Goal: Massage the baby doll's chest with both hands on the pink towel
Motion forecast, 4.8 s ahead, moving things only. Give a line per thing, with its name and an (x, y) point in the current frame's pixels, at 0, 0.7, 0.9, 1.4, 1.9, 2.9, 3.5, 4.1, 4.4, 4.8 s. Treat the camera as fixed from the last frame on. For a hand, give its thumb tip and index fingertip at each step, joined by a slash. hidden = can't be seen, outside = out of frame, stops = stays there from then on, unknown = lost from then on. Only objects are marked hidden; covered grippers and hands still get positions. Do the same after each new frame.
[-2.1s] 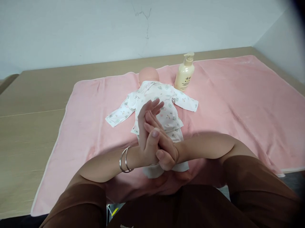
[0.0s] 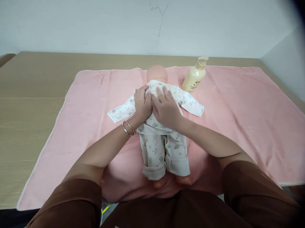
left hand: (148, 93)/(150, 88) (151, 93)/(150, 87) (155, 95)/(149, 85) (158, 96)/(153, 89) (156, 97)/(152, 89) (156, 93)/(152, 92) stops
right hand: (154, 104)/(153, 92) (156, 98)/(152, 90) (161, 91)/(166, 82) (158, 93)/(164, 83) (161, 91)/(164, 87) (160, 92)/(166, 85) (161, 95)/(165, 90) (162, 93)/(163, 91) (162, 92)/(163, 89) (161, 95)/(162, 92)

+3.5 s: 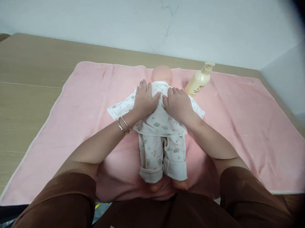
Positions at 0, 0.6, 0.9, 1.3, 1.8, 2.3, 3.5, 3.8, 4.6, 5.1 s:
left hand: (159, 94)/(151, 85) (158, 93)/(154, 90) (158, 92)/(153, 88) (157, 92)/(153, 91) (158, 93)/(156, 98) (155, 89)/(155, 92) (154, 89)/(154, 87) (157, 92)/(157, 89) (158, 95)/(155, 89) (160, 98)/(154, 88)

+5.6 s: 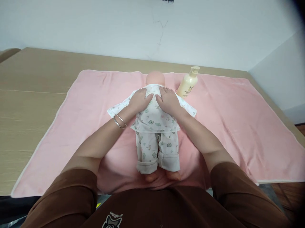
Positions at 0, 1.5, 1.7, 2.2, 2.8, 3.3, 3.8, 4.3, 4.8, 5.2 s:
left hand: (151, 94)/(149, 93) (152, 97)/(148, 91) (155, 101)/(149, 90) (153, 97)/(147, 89) stops
right hand: (157, 95)/(160, 88) (157, 94)/(161, 88) (156, 94)/(160, 87) (158, 95)/(161, 88) (157, 95)/(161, 87) (158, 96)/(160, 89) (157, 97)/(160, 94) (158, 98)/(162, 97) (158, 98)/(163, 99) (158, 96)/(162, 92)

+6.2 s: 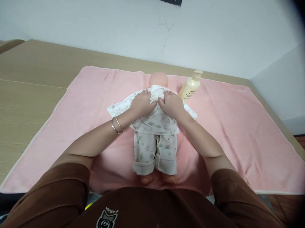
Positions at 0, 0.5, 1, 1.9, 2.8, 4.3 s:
right hand: (161, 98)/(163, 96) (159, 98)/(163, 89) (158, 96)/(162, 89) (157, 97)/(162, 87) (158, 100)/(161, 91) (157, 99)/(161, 90)

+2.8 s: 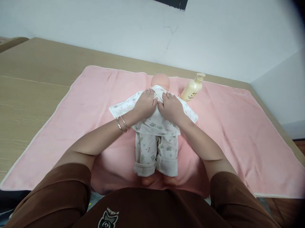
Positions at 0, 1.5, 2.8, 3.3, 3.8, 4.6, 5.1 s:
left hand: (156, 99)/(154, 92) (155, 103)/(156, 93) (151, 98)/(154, 92) (152, 99)/(154, 93) (152, 99)/(154, 93) (179, 76)/(184, 75) (185, 57)/(194, 69)
right hand: (160, 101)/(163, 93) (160, 101)/(163, 91) (159, 101)/(156, 89) (158, 104)/(155, 93) (156, 104)/(153, 96) (187, 81)/(185, 69) (197, 83)/(200, 68)

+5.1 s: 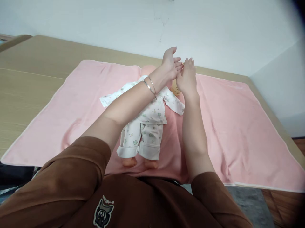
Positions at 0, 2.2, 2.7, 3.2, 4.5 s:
left hand: (172, 48)/(182, 61) (111, 47)/(131, 50) unknown
right hand: (182, 73)/(185, 59) (116, 99)/(111, 91) (141, 77)/(144, 25) (152, 100)/(133, 78) (146, 89)/(149, 81)

